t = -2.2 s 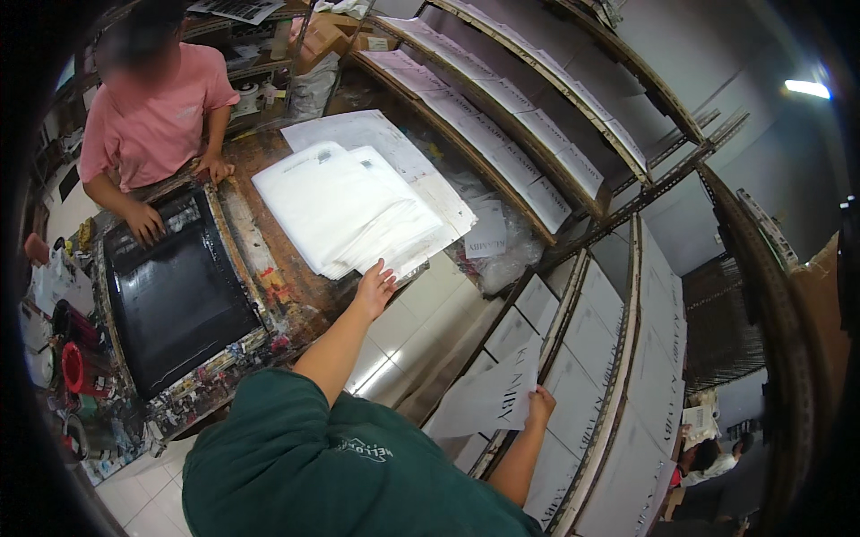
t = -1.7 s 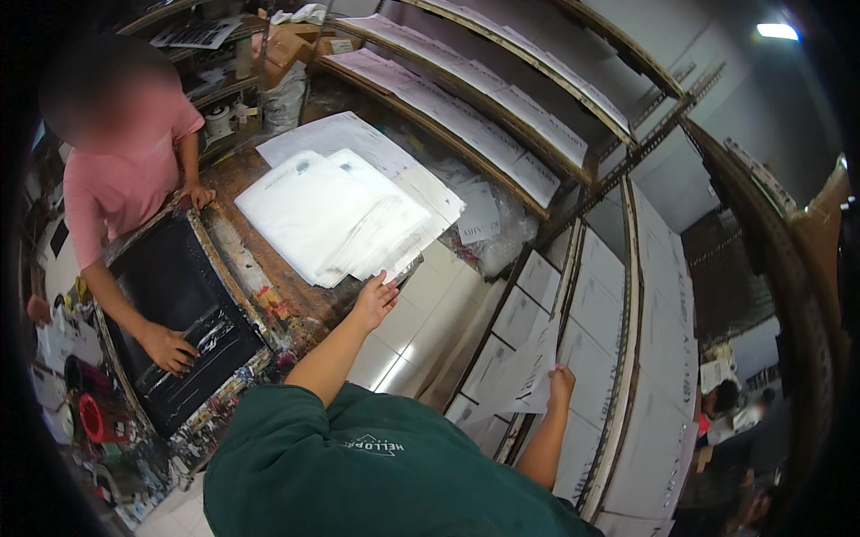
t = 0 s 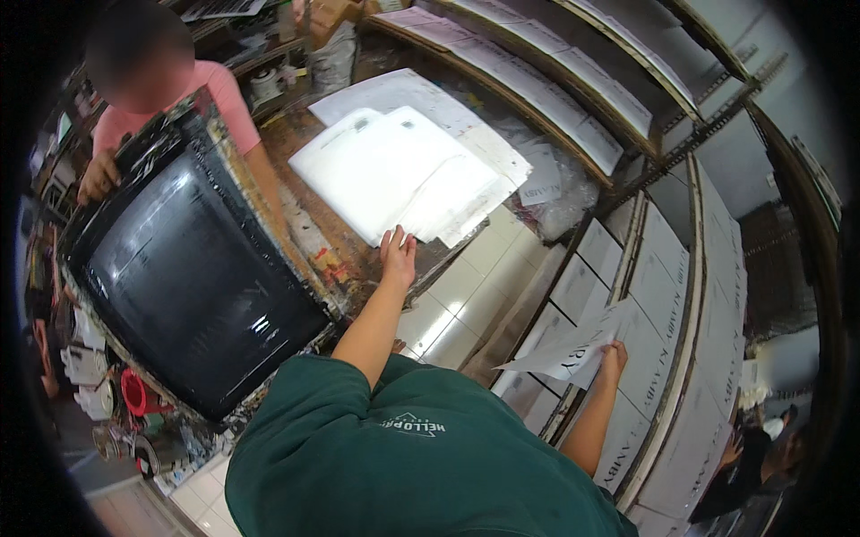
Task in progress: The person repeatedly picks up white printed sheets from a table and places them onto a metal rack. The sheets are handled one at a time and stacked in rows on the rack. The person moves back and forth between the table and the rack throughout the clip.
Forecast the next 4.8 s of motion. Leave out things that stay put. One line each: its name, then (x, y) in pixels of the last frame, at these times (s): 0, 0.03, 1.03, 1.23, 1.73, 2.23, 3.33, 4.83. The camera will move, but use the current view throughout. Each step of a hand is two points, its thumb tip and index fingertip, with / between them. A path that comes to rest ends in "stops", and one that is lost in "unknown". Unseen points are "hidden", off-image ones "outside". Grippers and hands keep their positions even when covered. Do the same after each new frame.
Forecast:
white KLAMBY printed sheet: (571, 349) (572, 350) (602, 360) (614, 433) outside outside outside hidden
white KLAMBY printed sheet: hidden hidden (428, 187) (483, 180) (532, 232) (497, 290) (513, 302) (547, 208)
left hand: (399, 230)/(392, 229) (396, 228)/(389, 228) (476, 164)/(494, 164) (536, 179)/(550, 185) (550, 219)/(559, 231) (515, 248)/(522, 257) (526, 253)/(532, 264) (575, 210)/(573, 232)
right hand: (605, 348)/(607, 343) (605, 348)/(606, 343) (631, 391)/(631, 386) (646, 481)/(648, 478) unknown

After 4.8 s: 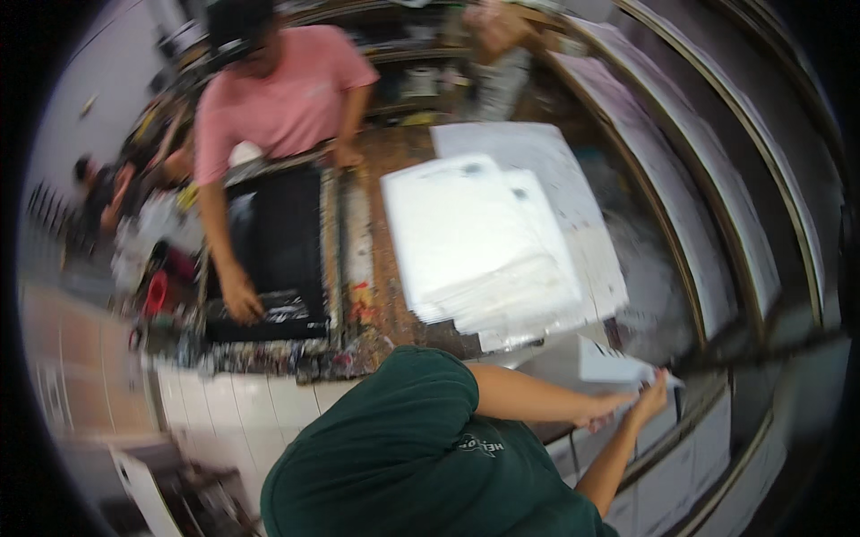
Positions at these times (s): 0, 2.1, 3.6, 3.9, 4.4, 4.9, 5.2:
white KLAMBY printed sheet: (611, 365) (662, 284) (713, 339) (712, 424) (708, 433) stops
white KLAMBY printed sheet: hidden (322, 233) (657, 203) (679, 232) (683, 288) (676, 306) (678, 303)
left hand: (634, 392)/(619, 407) (465, 257)/(465, 251) (637, 216)/(623, 213) (672, 242)/(667, 243) (676, 271)/(674, 276) (674, 276)/(673, 283) (673, 279)/(672, 285)
right hand: (659, 377)/(658, 371) (682, 268)/(680, 261) (718, 392)/(723, 378) (712, 488)/(715, 485) (705, 499)/(709, 493) stops

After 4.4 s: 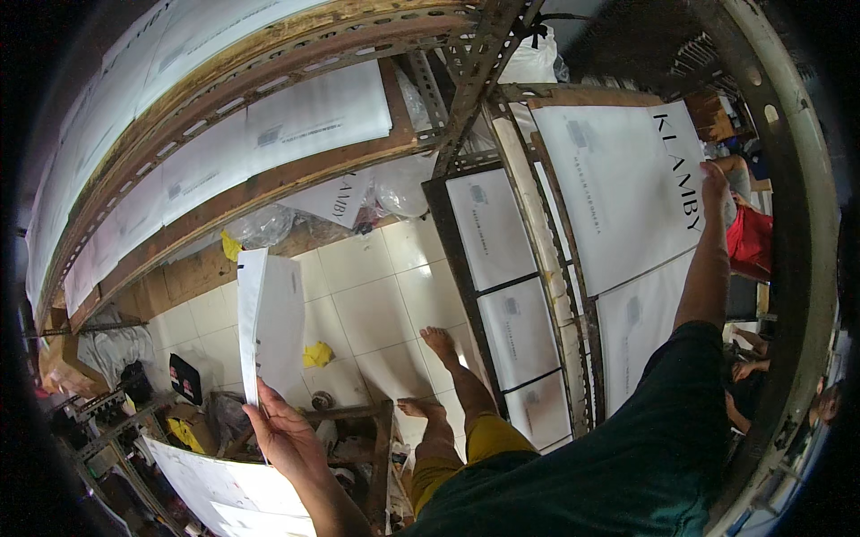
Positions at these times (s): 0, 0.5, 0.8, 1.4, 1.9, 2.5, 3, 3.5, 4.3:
white KLAMBY printed sheet: (621, 188) (617, 190) (621, 191) (610, 215) stops
white KLAMBY printed sheet: (271, 326) (311, 346) (306, 337) (304, 364) (280, 402) outside (289, 460) (285, 418) (321, 461)
left hand: (243, 411)/(253, 383) (253, 400)/(266, 376) (258, 398)/(271, 374) (253, 423)/(265, 399) (253, 456)/(263, 430) (281, 488)/(297, 469) outside outside outside/(263, 536)
right hand: (711, 179)/(705, 164) (703, 175)/(701, 164) (707, 179)/(703, 166) (654, 223)/(659, 206) (626, 228)/(639, 204) (306, 487)/(279, 453) (173, 357)/(158, 337) (178, 310)/(163, 296) (338, 424)/(304, 411)

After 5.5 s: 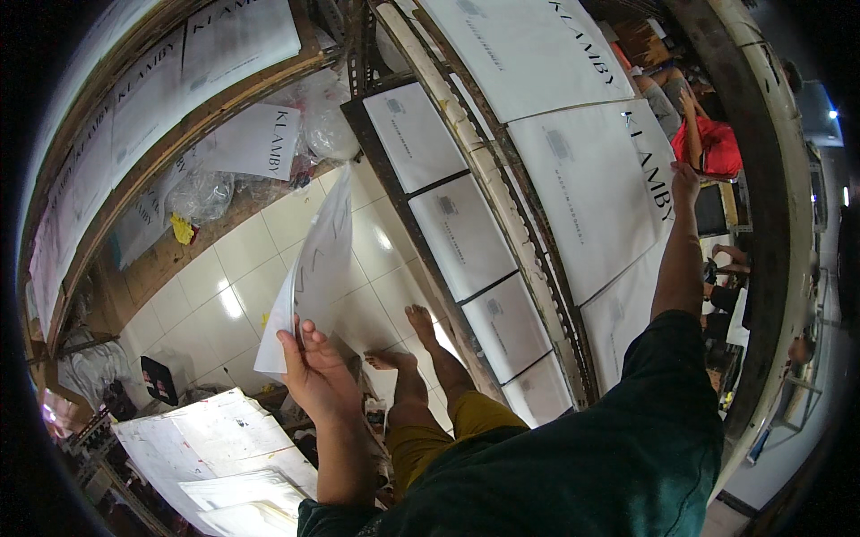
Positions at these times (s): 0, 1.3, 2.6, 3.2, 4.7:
white KLAMBY printed sheet: (591, 191) (596, 246) stops
white KLAMBY printed sheet: (314, 275) (401, 511) (497, 493) (481, 460) (406, 478)
left hand: (278, 337)/(289, 318) (415, 494)/(420, 468) outside outside (269, 536)/(260, 519)
right hand: (680, 173)/(674, 165) (404, 374)/(395, 364) (504, 337)/(494, 321) (481, 312)/(462, 294) (435, 370)/(411, 355)

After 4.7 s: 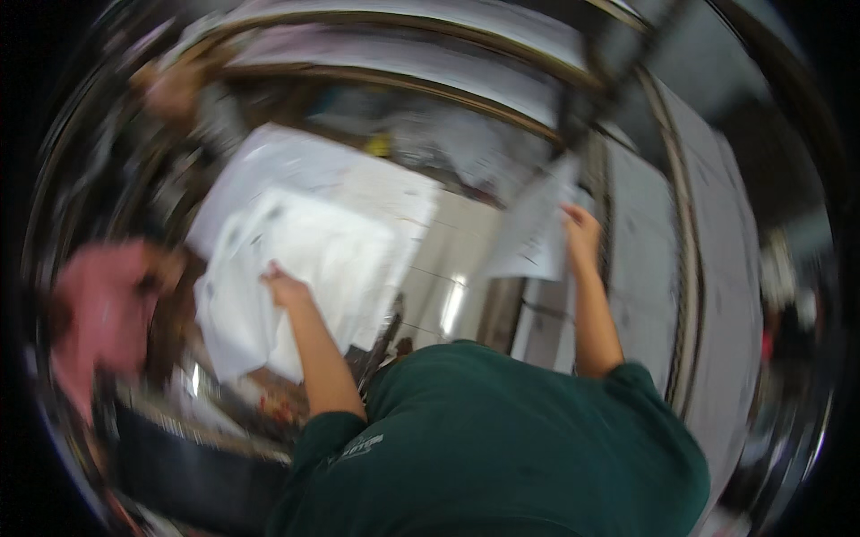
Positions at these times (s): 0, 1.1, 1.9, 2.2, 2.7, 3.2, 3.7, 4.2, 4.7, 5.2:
white KLAMBY printed sheet: (535, 231) (625, 346) (622, 333) stops
white KLAMBY printed sheet: (239, 302) (541, 254) (534, 279) (548, 271) (563, 287) (521, 280) (523, 276) (512, 288) (514, 294) (530, 305)
left hand: (261, 279)/(270, 270) (497, 277)/(503, 282) (492, 297)/(498, 304) (489, 292)/(498, 299) (487, 282)/(501, 286) (466, 330)/(478, 336) (342, 327)/(359, 320) (322, 331)/(335, 322) (280, 358)/(289, 351) (261, 388)/(272, 369)
right hand: (567, 220)/(564, 208) (682, 369)/(683, 364) (676, 346)/(682, 341) (622, 328)/(626, 325) (505, 298)/(507, 282) (533, 258)/(533, 243) (549, 229)/(548, 218) (540, 239)/(538, 227) (543, 244)/(540, 232) (557, 249)/(553, 237)

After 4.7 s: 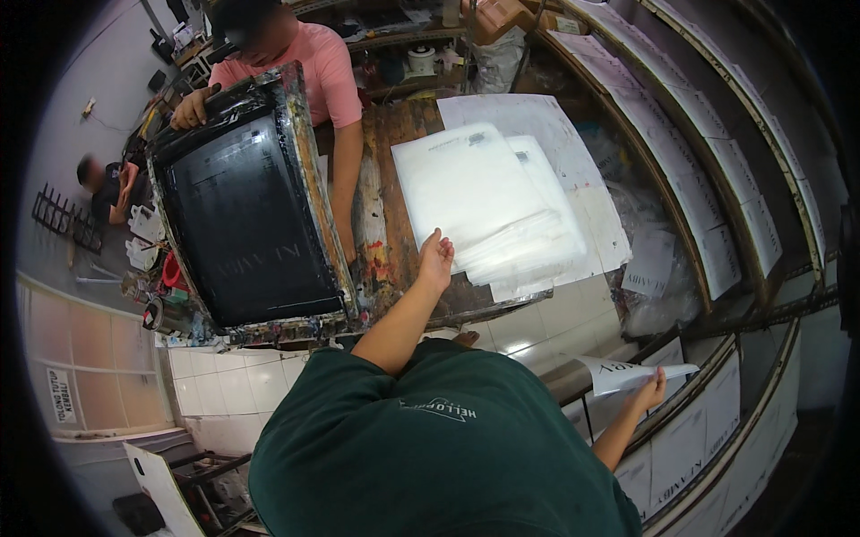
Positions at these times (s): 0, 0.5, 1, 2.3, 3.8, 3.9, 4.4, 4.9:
white KLAMBY printed sheet: (629, 376) (627, 394) (625, 409) outside outside stops
white KLAMBY printed sheet: hidden (356, 197) (489, 187) (476, 414) (523, 434) (527, 438) (544, 445) (531, 452)
left hand: (437, 231)/(443, 237) (393, 229)/(408, 231) (507, 203)/(508, 204) (469, 419)/(465, 420) (508, 435)/(506, 447) (495, 439)/(494, 457) (445, 315)/(453, 329) (452, 324)/(455, 337)
right hand: (652, 377)/(660, 367) (655, 390)/(662, 380) (622, 416)/(647, 416) outside (554, 430)/(556, 428) (560, 431)/(563, 428) (561, 446)/(568, 442) (559, 455)/(566, 450)

